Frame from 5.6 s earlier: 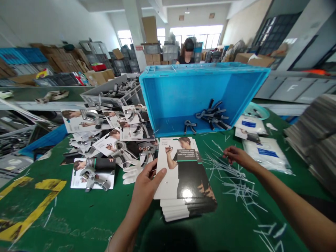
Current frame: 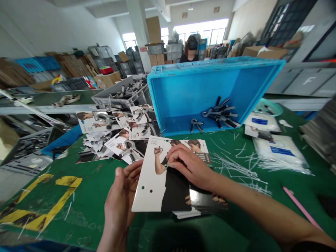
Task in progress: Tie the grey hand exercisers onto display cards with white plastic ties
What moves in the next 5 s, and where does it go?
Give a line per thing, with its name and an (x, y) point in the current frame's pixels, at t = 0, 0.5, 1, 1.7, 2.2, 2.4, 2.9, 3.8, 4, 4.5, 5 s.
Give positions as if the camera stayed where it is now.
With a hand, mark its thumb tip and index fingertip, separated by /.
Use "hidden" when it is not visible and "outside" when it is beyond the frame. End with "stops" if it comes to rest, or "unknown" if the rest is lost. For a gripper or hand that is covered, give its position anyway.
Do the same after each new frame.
printed display card: (165, 176) (177, 175) (188, 176) (190, 184) (191, 185) (191, 185) (191, 186) (192, 185) (192, 184) (191, 183) (196, 187)
white plastic tie: (167, 166) (185, 167) (200, 172) (202, 178) (201, 173) (202, 182) (205, 174) (208, 181) (209, 182) (204, 189) (195, 199)
white plastic tie: hidden hidden hidden (171, 141) (175, 144) (169, 152) (169, 152) (169, 155) (171, 154) (170, 163) (171, 174)
left hand: (129, 169)/(143, 162) (160, 177)/(158, 168) (164, 180)/(163, 174) (161, 172)/(164, 170) (159, 169)/(162, 167) (155, 161)/(163, 164) (158, 174)/(159, 172) (163, 176)/(167, 171) (168, 173)/(167, 164) (166, 171)/(158, 167) (147, 167)/(155, 162)
right hand: (171, 163)/(170, 166) (221, 150)/(219, 150) (212, 150)/(214, 151) (167, 145)/(171, 148) (173, 142)/(175, 145) (165, 156)/(166, 158) (164, 158)/(166, 159) (165, 158)/(164, 161) (167, 157)/(166, 159) (172, 161)/(165, 166) (167, 171)/(164, 173)

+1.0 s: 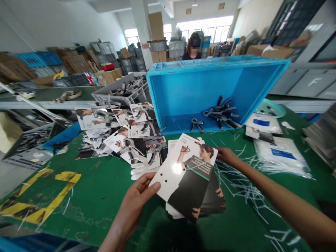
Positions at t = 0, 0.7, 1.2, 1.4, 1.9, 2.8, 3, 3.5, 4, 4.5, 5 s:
printed display card: (186, 176) (186, 184) (187, 186) (187, 186) (187, 186) (188, 186) (188, 185) (187, 184) (193, 188) (188, 171) (192, 183)
white plastic tie: (197, 173) (200, 179) (198, 175) (199, 183) (203, 176) (205, 183) (206, 183) (201, 191) (192, 200) (195, 161) (195, 161)
white plastic tie: hidden (170, 141) (174, 144) (168, 151) (167, 152) (168, 155) (170, 154) (169, 162) (169, 174) (170, 185) (177, 193)
left hand: (161, 180)/(161, 174) (159, 171)/(161, 170) (157, 168)/(160, 166) (152, 160)/(160, 163) (156, 173)/(156, 171) (161, 176)/(165, 171) (165, 173)/(164, 164) (163, 171)/(156, 167) (144, 167)/(153, 162) (165, 179)/(161, 167) (145, 184)/(148, 165)
right hand: (212, 151)/(214, 152) (164, 145)/(168, 148) (171, 142)/(173, 145) (163, 156)/(164, 158) (162, 158)/(164, 159) (163, 158)/(161, 160) (165, 157)/(164, 159) (169, 161)/(162, 166) (164, 171)/(162, 173) (199, 121)/(199, 121) (195, 120)/(195, 121)

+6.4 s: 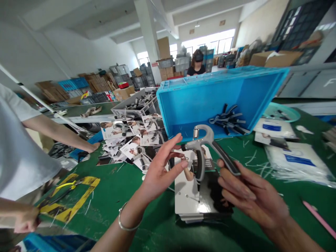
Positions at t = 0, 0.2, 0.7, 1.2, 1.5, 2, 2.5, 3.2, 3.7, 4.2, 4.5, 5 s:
grey hand exerciser: (206, 149) (195, 156) (196, 182) (197, 182) (200, 180) (203, 181) (203, 181) (202, 180) (202, 177) (198, 181) (196, 181) (194, 179)
white plastic tie: hidden hidden (186, 170) (196, 175) (203, 179) (203, 170) (202, 170) (199, 171) (197, 172) (195, 175) stops
white plastic tie: (185, 196) (185, 196) (185, 196) (185, 196) (185, 196) (185, 196) (185, 196) (185, 196) (185, 197) (185, 198) (189, 199) (193, 190)
left hand: (183, 162)/(179, 136) (176, 158)/(178, 146) (179, 171)/(185, 170) (193, 166)/(193, 167) (195, 164)/(196, 167) (202, 171)/(206, 169) (201, 168)/(204, 167) (199, 169)/(200, 170) (208, 198)/(207, 203) (188, 206)/(174, 181) (187, 203)/(182, 186) (187, 191)/(194, 186)
right hand: (234, 162)/(222, 165) (217, 166)/(208, 169) (225, 186)/(220, 173) (202, 180)/(200, 172) (208, 181)/(203, 177) (205, 173)/(205, 176) (204, 174)/(206, 182) (202, 172)/(201, 176) (203, 172)/(197, 168) (208, 198)/(206, 195) (201, 202)/(199, 204) (196, 192)/(197, 193)

